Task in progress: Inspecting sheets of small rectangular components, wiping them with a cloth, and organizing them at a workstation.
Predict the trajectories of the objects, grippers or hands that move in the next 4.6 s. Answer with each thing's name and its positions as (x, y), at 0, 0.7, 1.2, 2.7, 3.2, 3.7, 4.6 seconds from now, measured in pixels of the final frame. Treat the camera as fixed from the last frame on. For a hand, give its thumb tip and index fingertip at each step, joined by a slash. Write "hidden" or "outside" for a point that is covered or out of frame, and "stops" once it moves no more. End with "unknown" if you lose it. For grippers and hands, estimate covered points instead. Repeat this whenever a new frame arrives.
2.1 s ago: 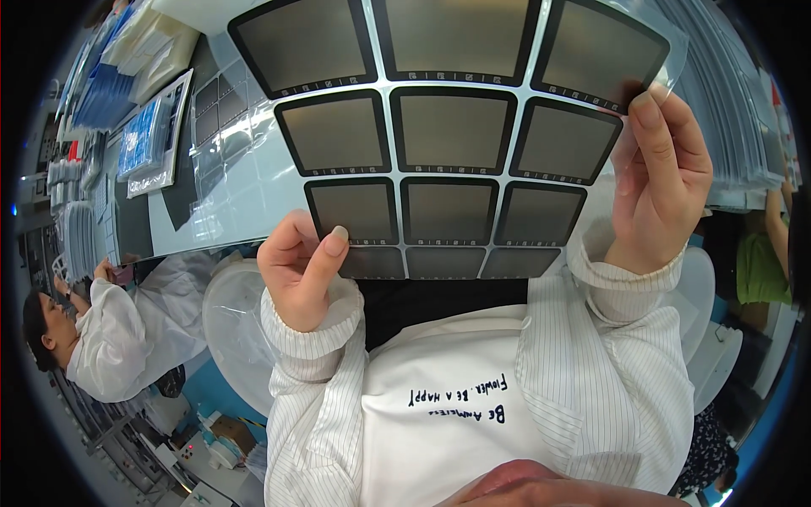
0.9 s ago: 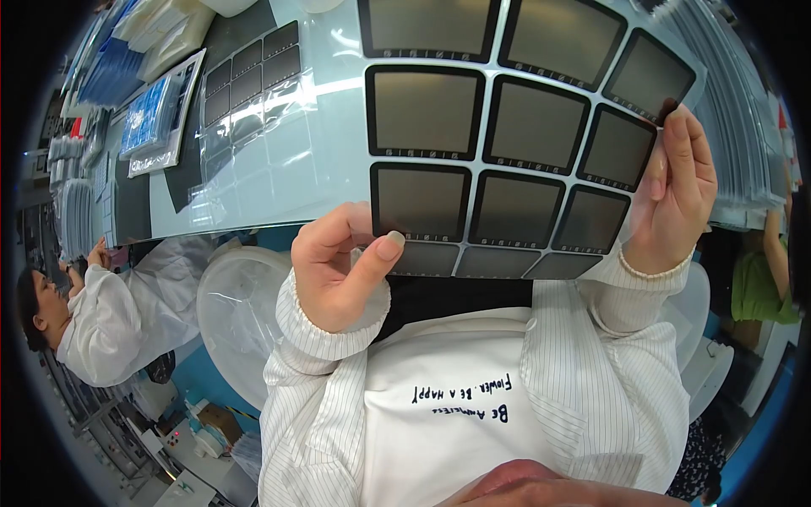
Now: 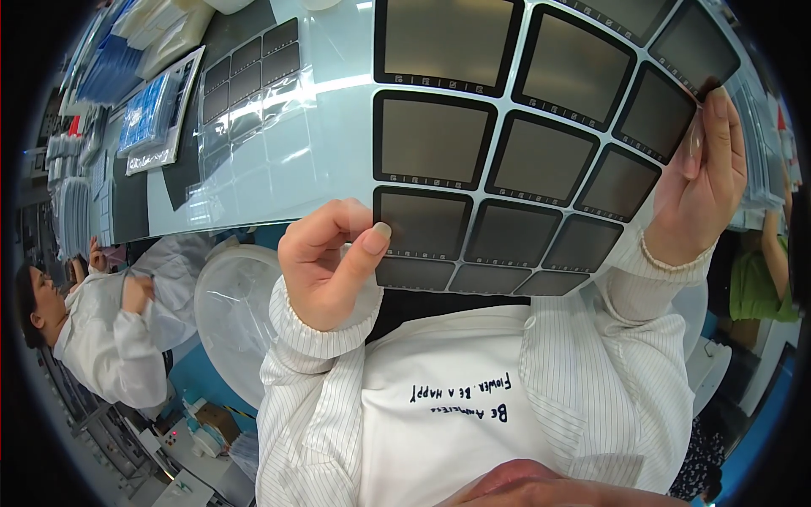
clear sheet of dark rectangular panels: (542, 157) (489, 140) (455, 118) (583, 41) (564, 45) (522, 43) (479, 106)
small dark rectangular panel: (512, 233) (474, 225) (451, 211) (559, 117) (553, 88) (517, 117) (487, 172)
left hand: (381, 232)/(379, 240) (323, 225)/(328, 230) (294, 218)/(302, 216) (360, 191)/(367, 164) (327, 171)/(327, 106) (332, 193)/(335, 127) (357, 241)/(352, 178)
right hand: (727, 118)/(714, 79) (722, 89)/(686, 41) (686, 16)/outside unknown

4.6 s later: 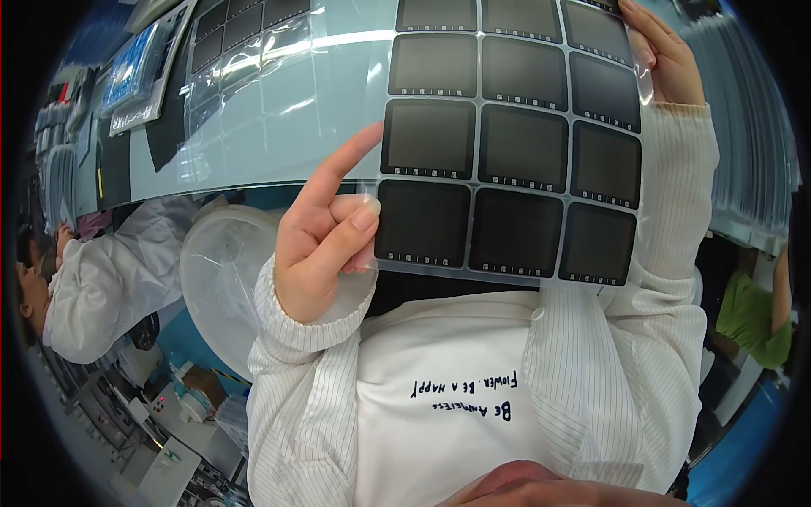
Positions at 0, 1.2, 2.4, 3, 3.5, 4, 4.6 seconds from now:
clear sheet of dark rectangular panels: (523, 74) (500, 99) (490, 103) (514, 94) (513, 98) (518, 120) (514, 107)
small dark rectangular panel: (523, 148) (499, 160) hidden (335, 238) hidden hidden hidden
left hand: (367, 214)/(363, 138) (392, 221)/(366, 141) (444, 173)/(405, 182) (308, 237)/(307, 249) (388, 226)/(414, 216) (388, 200)/(376, 134) (369, 192)/(366, 123)
right hand: (627, 4)/(613, 6) (595, 4)/(580, 9) (556, 183)/(552, 163) (584, 169)/(585, 125) (585, 180)/(587, 127) (622, 162)/(605, 141) (633, 143)/(612, 116)

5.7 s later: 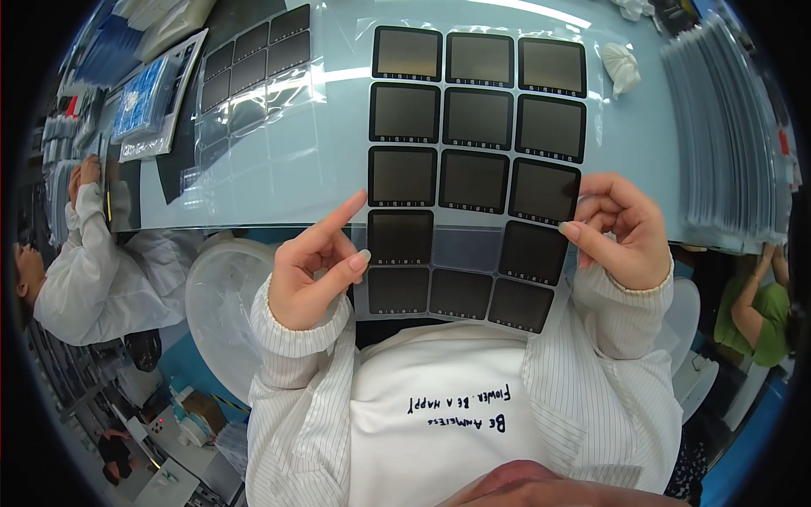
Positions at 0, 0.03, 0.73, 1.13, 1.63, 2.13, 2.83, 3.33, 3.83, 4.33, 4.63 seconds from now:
clear sheet of dark rectangular panels: (473, 181) (474, 179) (483, 118) (501, 112) stops
partly empty clear sheet of panels: (250, 108) (250, 108) (250, 108) (253, 108) (247, 204) (275, 299) (266, 273) (244, 99) (253, 116) stops
small dark rectangular panel: (215, 91) (215, 91) (215, 91) (212, 94) (189, 156) (190, 252) hidden (510, 169) (489, 170) (488, 171) (491, 151)
left hand: (360, 262)/(356, 200) (361, 260)/(357, 199) (212, 146)/(183, 147) (236, 107)/(186, 107) (186, 170)/(198, 179) (242, 268)/(236, 251) (192, 230)/(190, 156) (184, 92)/(173, 68) (194, 134)/(178, 116) (371, 198)/(391, 158) (376, 189)/(398, 141)
right hand: (572, 229)/(575, 191) (572, 226)/(575, 188) (578, 150)/(578, 119) (636, 156)/(634, 128) (543, 193)/(543, 96) (263, 270)/(205, 225) unknown

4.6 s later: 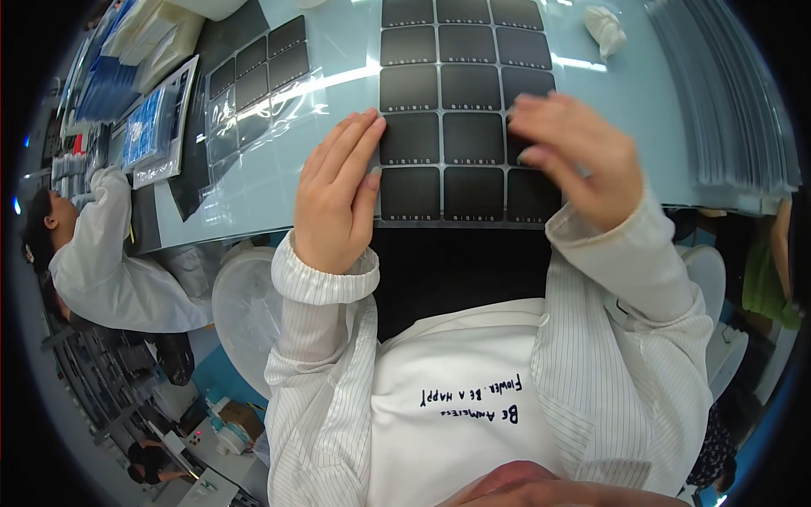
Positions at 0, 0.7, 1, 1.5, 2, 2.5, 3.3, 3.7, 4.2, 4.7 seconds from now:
crumpled white cloth: (604, 29) (524, 102) (472, 153) (551, 77) (473, 118) (467, 107) (547, 97) (635, 61) (629, 55) (629, 55)
left hand: (370, 171)/(384, 123) (369, 154)/(386, 97) (364, 156)/(378, 101) (369, 150)/(378, 99) (362, 152)/(373, 101) (351, 149)/(330, 103) (329, 151)/(336, 115) (316, 146)/(339, 116) (316, 151)/(337, 119) (323, 149)/(340, 116)
right hand: (545, 150)/(530, 120) (592, 21)/(611, 19) (515, 111)/(524, 84) (529, 92)/(541, 79) (467, 143)/(487, 122) (471, 114)/(489, 95) (518, 126)/(535, 109) (605, 64)/(617, 53) (625, 154)/(590, 129) (563, 151)/(562, 129)

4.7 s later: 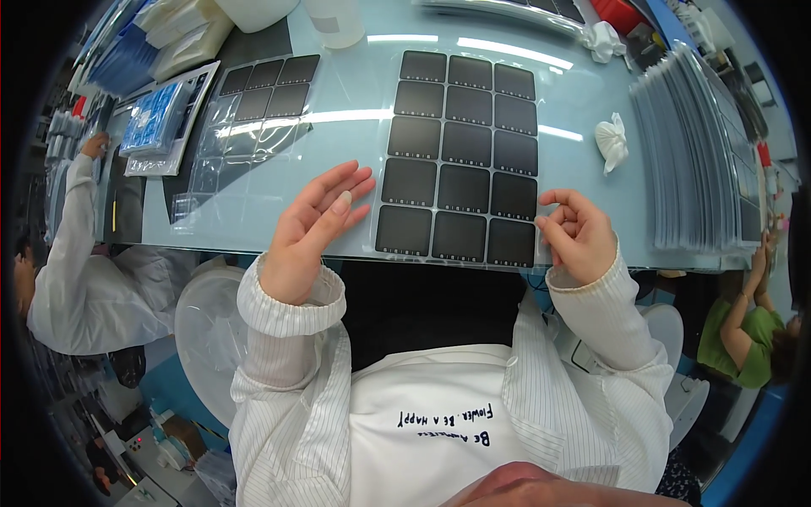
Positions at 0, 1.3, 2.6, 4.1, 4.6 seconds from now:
clear sheet of dark rectangular panels: (466, 144) (477, 155) (747, 160) (736, 148) (736, 148)
small dark rectangular panel: (464, 189) (484, 200) hidden hidden hidden
clear sheet of dark rectangular panels: hidden hidden outside outside (400, 208)
left hand: (344, 197)/(358, 167) (419, 169)/(435, 119) (399, 183)/(402, 149) (407, 184)/(403, 152) (375, 191)/(391, 158)
right hand: (540, 222)/(541, 202) (525, 270)/(546, 217) (766, 237)/(770, 234) (510, 19)/outside (525, 218)/(496, 200)

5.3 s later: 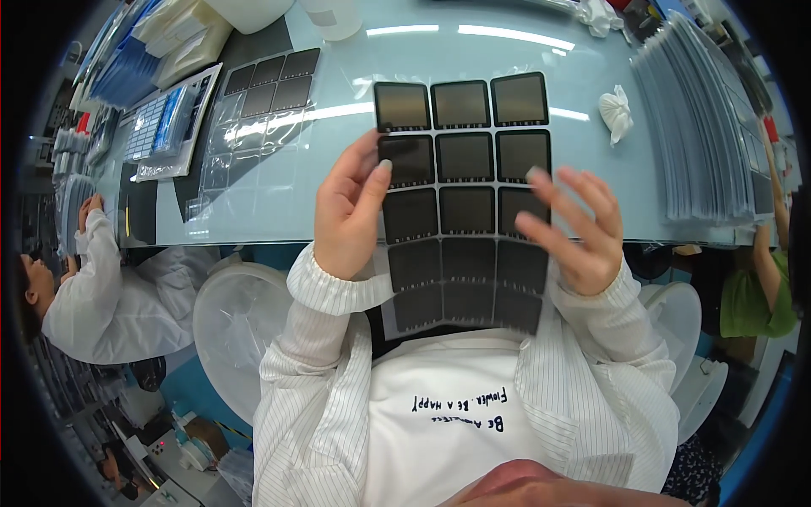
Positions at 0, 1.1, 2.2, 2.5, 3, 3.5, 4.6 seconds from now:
clear sheet of dark rectangular panels: (466, 210) (516, 255) (495, 261) (487, 260) (477, 263) (518, 253) (521, 253)
left hand: (392, 175)/(385, 141) (408, 255)/(370, 166) (369, 255)/(321, 167) (347, 247)/(296, 163) (334, 245)/(282, 162) (385, 262)/(364, 280) (416, 275)/(419, 271)
right hand: (558, 222)/(531, 214) (619, 206)/(615, 193) (601, 223)/(604, 215) (587, 233)/(597, 222) (585, 237)/(588, 222) (654, 180)/(652, 159) (662, 178)/(657, 154)

